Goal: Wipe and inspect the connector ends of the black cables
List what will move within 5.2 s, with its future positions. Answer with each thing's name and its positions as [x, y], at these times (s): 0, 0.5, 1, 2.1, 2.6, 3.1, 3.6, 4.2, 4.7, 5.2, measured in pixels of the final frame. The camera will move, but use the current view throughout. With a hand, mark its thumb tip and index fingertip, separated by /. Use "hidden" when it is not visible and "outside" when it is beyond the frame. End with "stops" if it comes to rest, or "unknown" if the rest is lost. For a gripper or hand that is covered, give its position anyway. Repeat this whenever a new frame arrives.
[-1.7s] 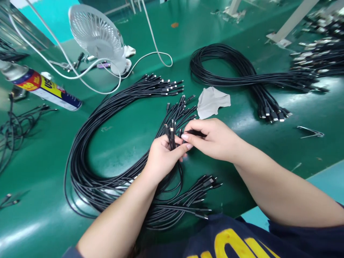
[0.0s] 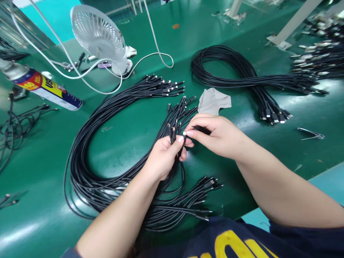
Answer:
small bunch of black cables: [175, 137] [178, 139] [177, 138] [175, 136] [175, 135] [176, 134] [172, 133] stops
thin black pen-like tool: [203, 130] [204, 131] [203, 132] [274, 130] hidden hidden [215, 150] [207, 133] [210, 132] [212, 131]
left hand: [188, 136]/[191, 143] [191, 138]/[193, 148] [191, 137]/[192, 147] [186, 135]/[190, 145] [186, 134]/[190, 144] [186, 136]/[188, 143] [188, 133]/[187, 144] [181, 131]/[185, 137] [182, 132]/[185, 138] [184, 133]/[186, 139]
right hand: [187, 131]/[187, 137] [189, 134]/[190, 142] [189, 134]/[191, 143] [256, 134]/[248, 184] unknown

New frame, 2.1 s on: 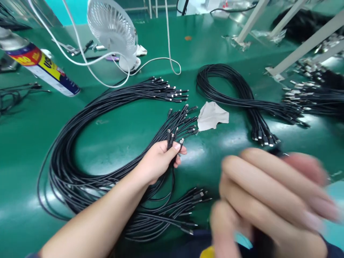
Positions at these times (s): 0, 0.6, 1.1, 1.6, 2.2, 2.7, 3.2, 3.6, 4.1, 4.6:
small bunch of black cables: [173, 142] [173, 141] [174, 140] [171, 138] stops
thin black pen-like tool: [275, 153] hidden hidden [215, 163] [204, 144] [208, 143] [210, 143] stops
left hand: [184, 142]/[186, 153] [185, 142]/[187, 152] [184, 143]/[184, 151] [187, 141]/[184, 151] [180, 138]/[183, 145] [181, 139]/[183, 146] stops

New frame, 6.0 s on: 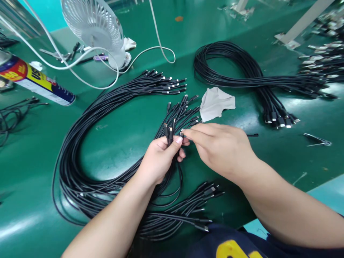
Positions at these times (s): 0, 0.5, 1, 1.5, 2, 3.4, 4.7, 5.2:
small bunch of black cables: [171, 135] [172, 135] [173, 135] [171, 135] [181, 142] [174, 138] [180, 139] [181, 139]
thin black pen-like tool: [220, 135] [220, 136] [204, 137] [206, 129] [206, 133] [203, 135] [206, 127] [205, 133]
left hand: [187, 137]/[188, 143] [188, 138]/[189, 144] [189, 138]/[190, 145] [183, 133]/[190, 135] [198, 148]/[202, 151] [191, 141]/[188, 144] [195, 142]/[196, 148] [197, 147]/[194, 153]
right hand: [194, 135]/[184, 134] [194, 136]/[185, 134] [191, 134]/[185, 135] [194, 128]/[195, 135] [188, 132]/[184, 131] [196, 135]/[191, 138] [195, 126]/[199, 137] [185, 135]/[189, 145]

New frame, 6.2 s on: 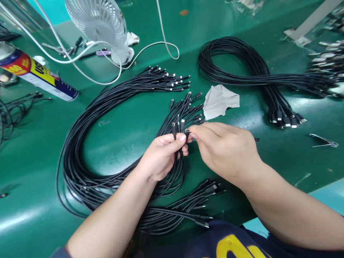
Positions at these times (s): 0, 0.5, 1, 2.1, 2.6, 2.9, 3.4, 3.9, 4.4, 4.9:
thin black pen-like tool: [223, 136] [222, 136] [225, 135] [229, 134] [211, 139] [221, 139] [230, 135] [214, 137] [213, 132] [211, 124]
left hand: [191, 136]/[192, 138] [192, 137]/[190, 139] [193, 138]/[191, 140] [191, 136]/[192, 139] [185, 131]/[188, 133] [183, 129]/[187, 130] [182, 128]/[186, 130] [183, 130]/[187, 132] [196, 141]/[196, 148] [194, 139]/[198, 144]
right hand: [198, 133]/[191, 136] [199, 133]/[192, 138] [201, 133]/[190, 133] [202, 132]/[189, 128] [197, 134]/[185, 120] [196, 138]/[184, 123] [199, 137]/[186, 125] [198, 133]/[202, 138] [191, 134]/[192, 142] [204, 126]/[201, 125]

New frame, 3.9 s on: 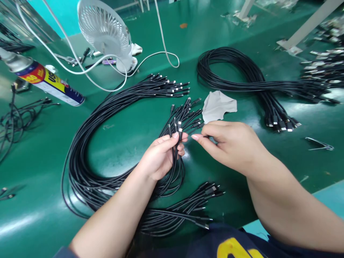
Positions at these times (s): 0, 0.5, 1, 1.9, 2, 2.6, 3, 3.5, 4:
small bunch of black cables: [175, 132] [184, 137] [183, 137] [181, 136] [181, 136] [181, 135] [181, 135] [184, 138] [182, 136]
thin black pen-like tool: [213, 140] [210, 135] [209, 128] [223, 141] [224, 141] [229, 140] [227, 140] [205, 137] [212, 130]
left hand: [183, 133]/[187, 135] [195, 143]/[196, 150] [193, 142]/[197, 147] [193, 142]/[193, 148] [193, 142]/[194, 147] [193, 141]/[194, 146] [191, 140]/[195, 145] [195, 143]/[196, 151] [193, 140]/[196, 144]
right hand: [197, 136]/[201, 141] [191, 137]/[192, 145] [203, 130]/[200, 129] [198, 139]/[190, 138] [199, 139]/[190, 138] [202, 139]/[190, 138] [201, 139]/[192, 139] [192, 134]/[195, 144] [195, 128]/[192, 130]

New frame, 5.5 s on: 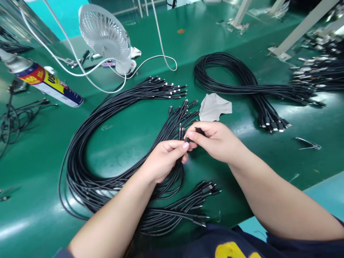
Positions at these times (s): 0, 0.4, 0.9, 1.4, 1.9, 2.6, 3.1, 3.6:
thin black pen-like tool: [200, 131] [204, 128] [204, 131] [211, 124] [204, 139] [202, 127] [206, 133] [210, 140]
left hand: [194, 143]/[197, 148] [190, 141]/[193, 145] [193, 145]/[197, 154] [194, 145]/[197, 152] [191, 141]/[195, 149] [192, 141]/[195, 145] [188, 138]/[188, 149] [190, 140]/[186, 149]
right hand: [187, 133]/[191, 143] [196, 127]/[192, 129] [188, 138]/[193, 144] [198, 124]/[198, 130] [198, 138]/[191, 143] [204, 128]/[197, 124] [197, 119]/[196, 120] unknown

